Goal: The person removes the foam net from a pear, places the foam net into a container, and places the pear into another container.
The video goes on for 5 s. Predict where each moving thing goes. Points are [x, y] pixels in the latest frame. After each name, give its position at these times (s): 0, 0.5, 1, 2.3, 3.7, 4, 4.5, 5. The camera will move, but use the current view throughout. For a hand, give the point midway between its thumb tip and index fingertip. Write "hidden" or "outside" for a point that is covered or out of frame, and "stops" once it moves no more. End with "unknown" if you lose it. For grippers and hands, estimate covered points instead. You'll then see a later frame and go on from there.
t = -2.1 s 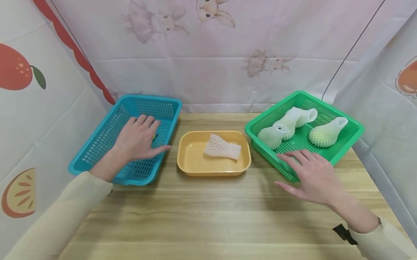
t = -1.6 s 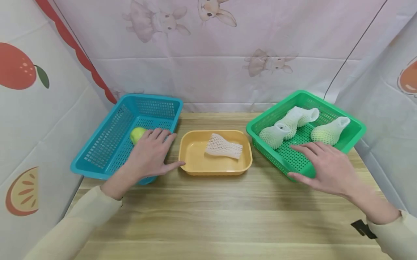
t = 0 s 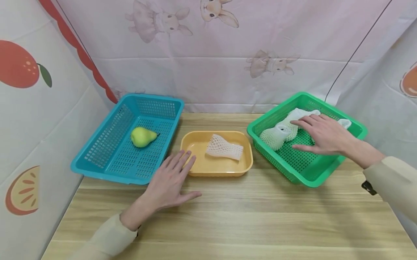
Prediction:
right hand: [290, 135] [286, 131] [281, 132] [269, 139] [266, 143] [266, 142] [271, 142] [276, 140]

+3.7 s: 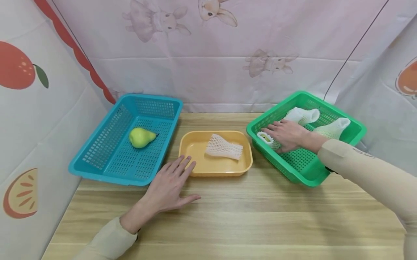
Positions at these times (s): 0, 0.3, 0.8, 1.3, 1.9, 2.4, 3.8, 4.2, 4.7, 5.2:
green pear: [271, 141] [272, 141] [274, 141] [277, 139] [281, 133] [284, 131] [274, 145] [269, 153] [262, 165] [255, 176]
white foam net: [268, 139] [268, 139] [271, 140] [273, 138] [277, 133] [279, 131] [270, 146] [266, 155] [259, 166] [252, 177]
right hand: [265, 142] [266, 141] [270, 141] [276, 139] [280, 135] [283, 133] [272, 145] [266, 155] [257, 167] [250, 176]

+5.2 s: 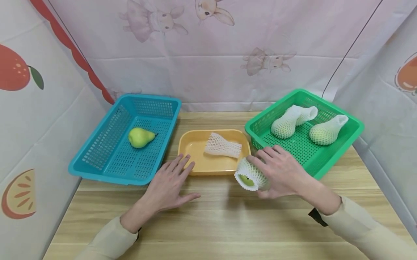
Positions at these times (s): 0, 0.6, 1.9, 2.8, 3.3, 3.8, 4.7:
green pear: [253, 174] [245, 186] [241, 196] [240, 197] [240, 191] [234, 184] [225, 182]
white foam net: [251, 175] [244, 186] [239, 197] [237, 197] [238, 192] [233, 185] [227, 184]
right hand: [249, 174] [241, 187] [237, 196] [236, 197] [236, 191] [232, 186] [224, 183]

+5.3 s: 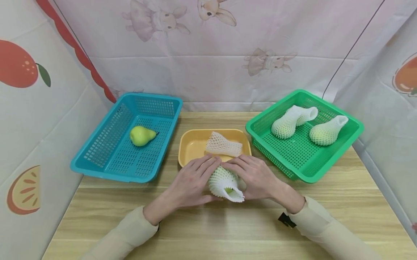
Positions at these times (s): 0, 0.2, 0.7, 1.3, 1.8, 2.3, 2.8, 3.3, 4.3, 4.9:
left hand: [218, 181] [218, 181] [217, 183] [211, 182] [210, 181] [212, 183] [212, 183] [215, 180] [218, 184] [210, 180]

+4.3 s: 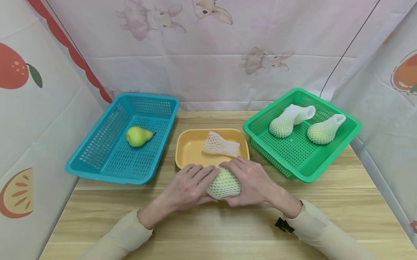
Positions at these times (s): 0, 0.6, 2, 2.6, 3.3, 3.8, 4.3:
green pear: [223, 183] [228, 180] [226, 181] [225, 181] [217, 177] [212, 177] [208, 175]
left hand: [216, 185] [207, 181] [214, 180] [215, 180] [211, 178] [205, 177] [201, 176]
right hand: [219, 183] [224, 181] [221, 181] [220, 181] [223, 178] [224, 177] [226, 175]

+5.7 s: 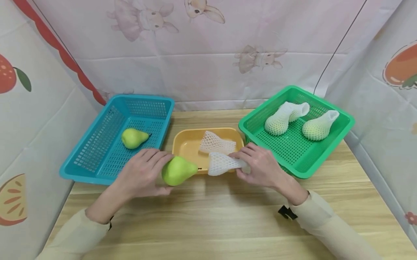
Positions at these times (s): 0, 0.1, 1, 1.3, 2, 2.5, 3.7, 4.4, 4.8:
green pear: [177, 170] [175, 170] [158, 162] [158, 162] [158, 162] [151, 159] [129, 147] [130, 150] [131, 152]
white foam net: [223, 164] [224, 162] [213, 153] [213, 154] [211, 158] stops
left hand: [170, 172] [168, 171] [150, 162] [150, 161] [151, 161] [145, 158] [122, 148] [124, 153] [125, 154]
right hand: [230, 162] [230, 160] [217, 154] [216, 156] [220, 157] [225, 160] [235, 171] stops

